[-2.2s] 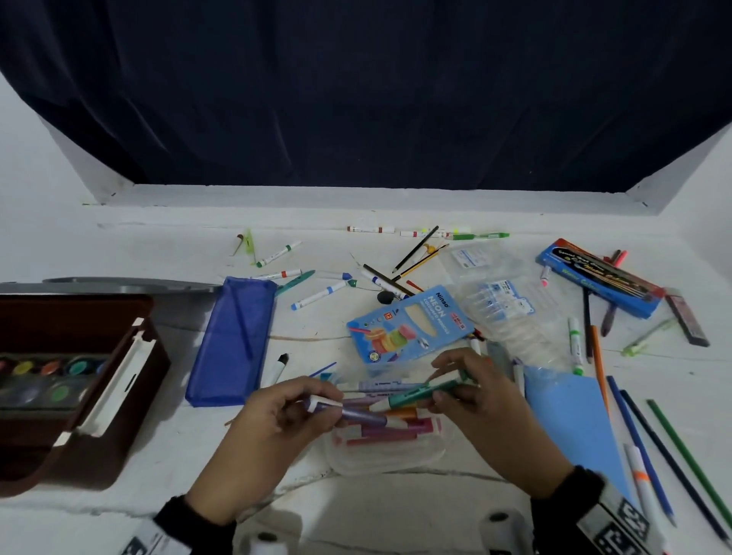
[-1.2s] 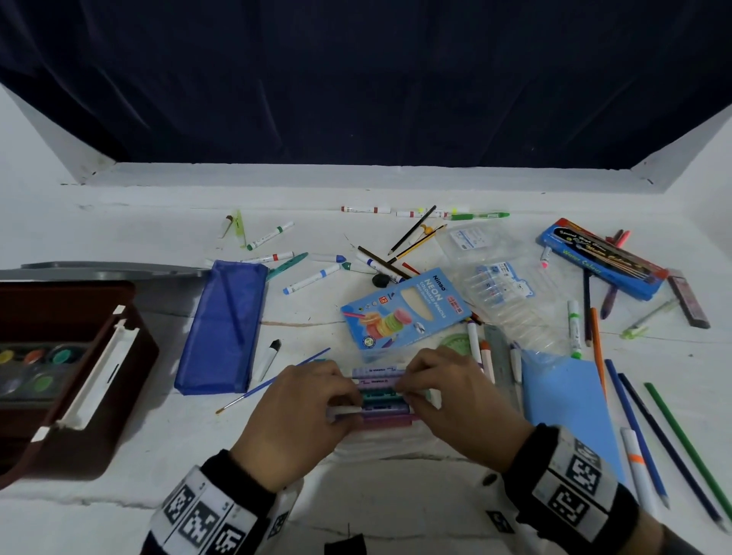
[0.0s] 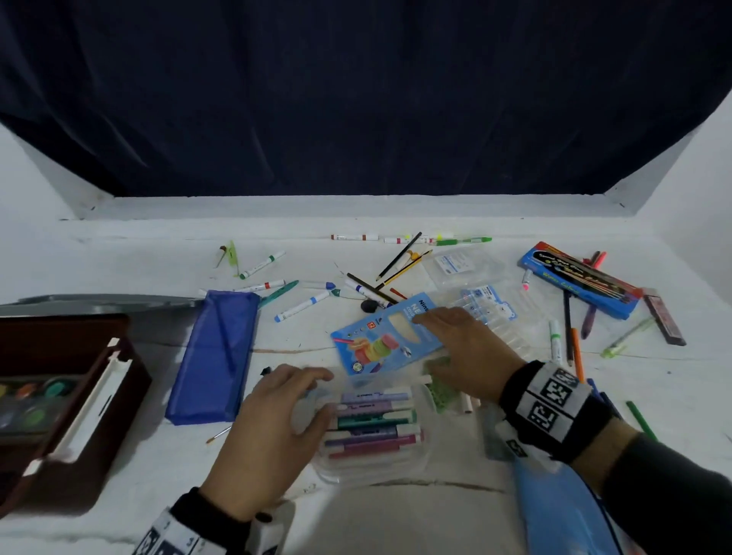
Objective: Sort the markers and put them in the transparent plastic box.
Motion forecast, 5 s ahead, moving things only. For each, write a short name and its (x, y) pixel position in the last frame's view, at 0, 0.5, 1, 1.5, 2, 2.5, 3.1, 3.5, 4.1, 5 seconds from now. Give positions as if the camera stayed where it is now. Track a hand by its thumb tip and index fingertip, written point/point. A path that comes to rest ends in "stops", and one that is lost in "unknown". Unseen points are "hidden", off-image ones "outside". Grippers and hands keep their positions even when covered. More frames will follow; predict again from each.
blue neon pencil box: (389, 335) (383, 335) (377, 322) (476, 288) (647, 344) (669, 396) (710, 403) (689, 384) (608, 446) (562, 438)
blue neon pencil box with large window: (560, 503) (560, 503) (560, 503) (560, 503) (560, 503) (578, 472) (578, 463) (549, 425) (436, 548) outside
left hand: (331, 413)/(334, 381) (317, 413)/(323, 386) (314, 394)/(321, 397) (389, 371)/(396, 361) (564, 446)/(539, 417) (624, 508)/(552, 420) (613, 503)/(551, 426) (548, 404)/(553, 359) outside outside/(463, 496)
right hand: (426, 362)/(414, 317) (392, 366)/(380, 312) (391, 319)/(381, 311) (511, 286)/(501, 275) (660, 347)/(662, 335) (670, 390)/(684, 381) (684, 400)/(720, 393) (685, 380)/(701, 364) (607, 411)/(612, 437) (532, 476)/(531, 363)

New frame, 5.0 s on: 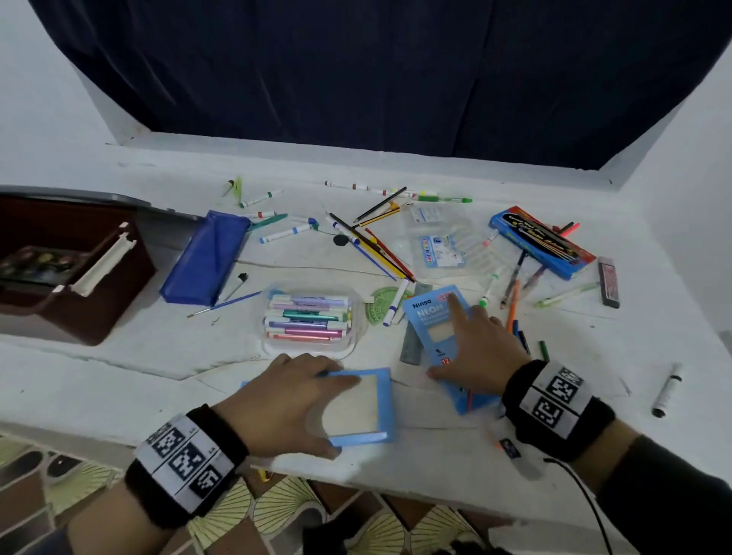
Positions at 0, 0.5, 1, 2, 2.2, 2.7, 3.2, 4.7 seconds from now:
blue neon pencil box: (452, 343) (420, 283) (420, 289) (401, 309) (403, 307) (423, 286) (457, 335) (321, 344)
blue neon pencil box with large window: (326, 406) (291, 281) (283, 285) (287, 299) (297, 284) (349, 255) (417, 259) (298, 276)
transparent plastic box with markers: (309, 323) (309, 323) (309, 323) (309, 323) (309, 323) (309, 323) (309, 323) (242, 326)
left hand: (343, 452)/(363, 372) (310, 337)/(307, 231) (317, 344)/(324, 246) (345, 349)/(354, 254) (356, 340)/(363, 247) (356, 292)/(363, 202) (281, 275)/(280, 259) (179, 288)/(192, 273)
right hand: (426, 372)/(450, 290) (427, 338)/(426, 231) (442, 327)/(413, 230) (408, 350)/(385, 258) (408, 349)/(398, 256) (421, 329)/(426, 231) (420, 333)/(441, 272) (272, 326)/(307, 302)

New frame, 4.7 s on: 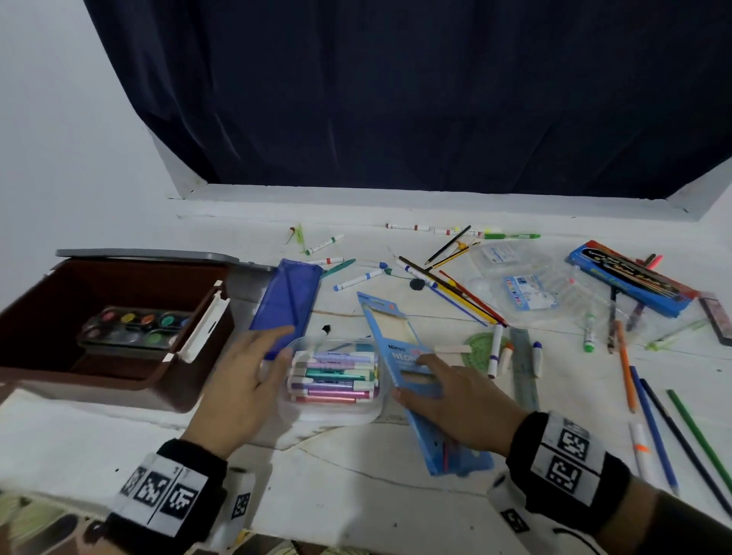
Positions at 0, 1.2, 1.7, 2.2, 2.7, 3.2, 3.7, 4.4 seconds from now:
blue neon pencil box: (435, 403) (470, 414) stops
blue neon pencil box with large window: (391, 326) (426, 333) stops
clear ridged plastic tray: (566, 295) (566, 295) (569, 291) (581, 258) outside outside (702, 235) (460, 334)
red and blue water colour pencil box: (631, 278) (631, 278) (631, 278) (631, 278) (633, 281) (639, 275) (535, 251) (280, 392)
left hand: (290, 350)/(296, 331) (434, 350)/(434, 343) (536, 357)/(532, 343) (575, 278)/(576, 271) (640, 287)/(655, 264) (654, 288)/(669, 262) (586, 281)/(567, 215) (292, 452)/(317, 349)
right hand: (394, 388)/(412, 356) (476, 394)/(482, 377) (602, 311)/(603, 295) (609, 283)/(620, 255) outside outside outside/(719, 253) (501, 375)/(477, 330)

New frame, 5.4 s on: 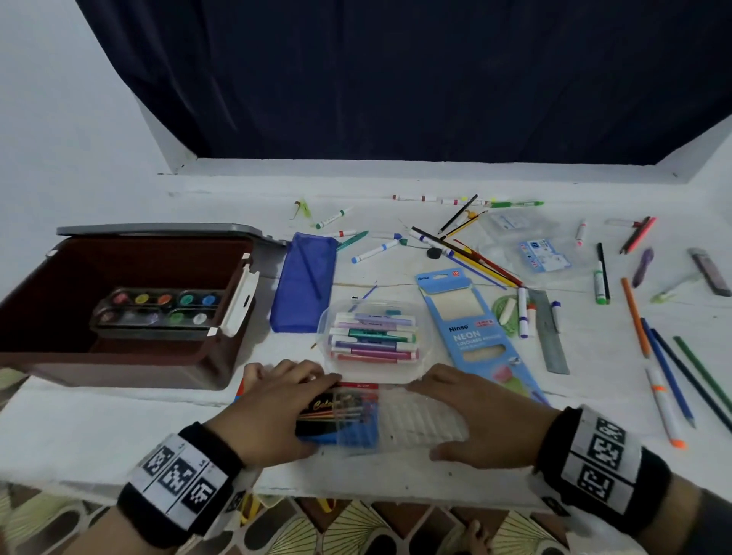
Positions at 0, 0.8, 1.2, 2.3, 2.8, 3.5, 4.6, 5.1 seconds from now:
clear ridged plastic tray: (406, 419) (428, 414) (419, 423) stops
red and blue water colour pencil box: (309, 413) (298, 409) (287, 411) stops
short white marker: hidden hidden hidden hidden hidden (516, 265) (380, 398) (384, 416)
short white marker with blue cap: (557, 317) (557, 317) (557, 317) hidden (563, 321) (587, 272) (404, 396) (399, 404)
left hand: (321, 441)/(344, 370) (337, 442)/(343, 371) (353, 421)/(356, 368) (519, 319)/(523, 311) (534, 315)/(535, 306) (499, 280)/(530, 266) (383, 397)/(388, 384) (394, 427)/(395, 390)
right hand: (422, 451)/(401, 379) (448, 445)/(430, 375) (428, 430)/(420, 367) (571, 324)/(550, 304) (570, 318)/(562, 315) (565, 277)/(574, 280) (398, 397)/(403, 390) (394, 413)/(404, 389)

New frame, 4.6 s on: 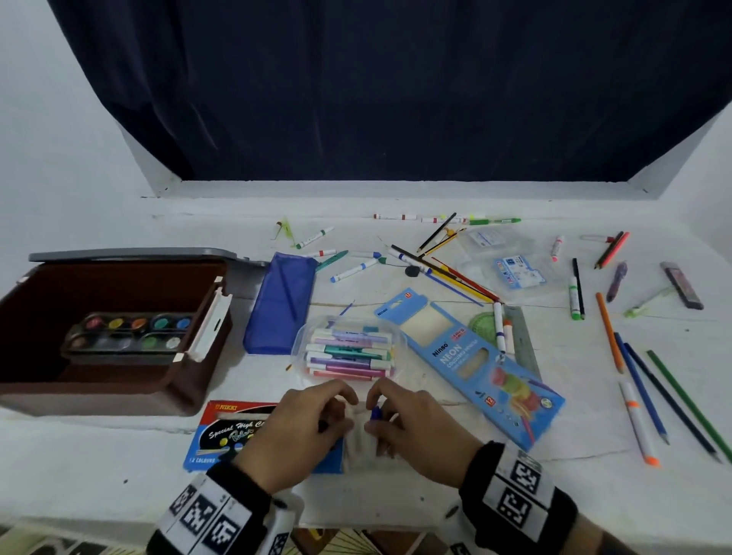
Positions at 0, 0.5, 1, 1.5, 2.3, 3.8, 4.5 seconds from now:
short white marker: (349, 421) (355, 440) (354, 440) (355, 441) hidden (373, 437) (373, 437)
short white marker with blue cap: (375, 419) (371, 427) (366, 436) (365, 441) hidden (364, 438) (364, 438)
short white marker with orange cap: (509, 338) (509, 338) (509, 338) (509, 338) (509, 338) (513, 330) (510, 319)
orange pencil: (610, 333) (610, 333) (610, 333) (610, 333) (610, 333) (610, 333) (581, 323)
left hand: (354, 420)/(358, 406) (365, 451)/(368, 412) (367, 455)/(364, 417) (365, 455)/(363, 419) (428, 424)/(420, 401) (521, 336)/(519, 321) (518, 324)/(522, 312)
right hand: (368, 420)/(373, 412) (365, 436)/(374, 411) (357, 443)/(365, 426) (361, 442)/(369, 418) (434, 395)/(430, 389) (619, 360)/(597, 338) (584, 333)/(566, 319)

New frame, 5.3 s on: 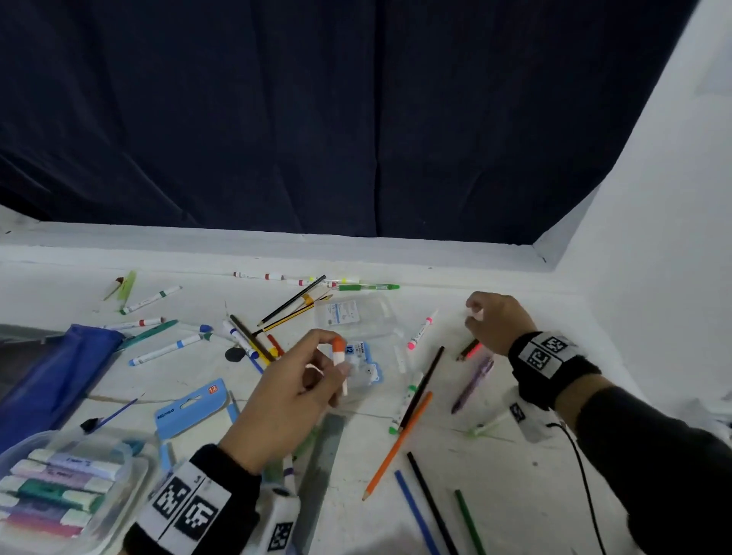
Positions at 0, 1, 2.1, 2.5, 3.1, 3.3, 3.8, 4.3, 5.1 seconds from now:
short white marker with orange cap: (340, 364) (230, 374) outside outside outside outside outside outside outside
short white marker with red cap: (472, 311) (403, 336) outside outside outside outside outside outside outside
left hand: (347, 363)/(351, 347) (236, 383)/(251, 346) outside outside outside outside outside outside outside
right hand: (470, 318)/(468, 309) (390, 344)/(381, 340) outside outside outside outside outside outside (32, 536)/(42, 532)

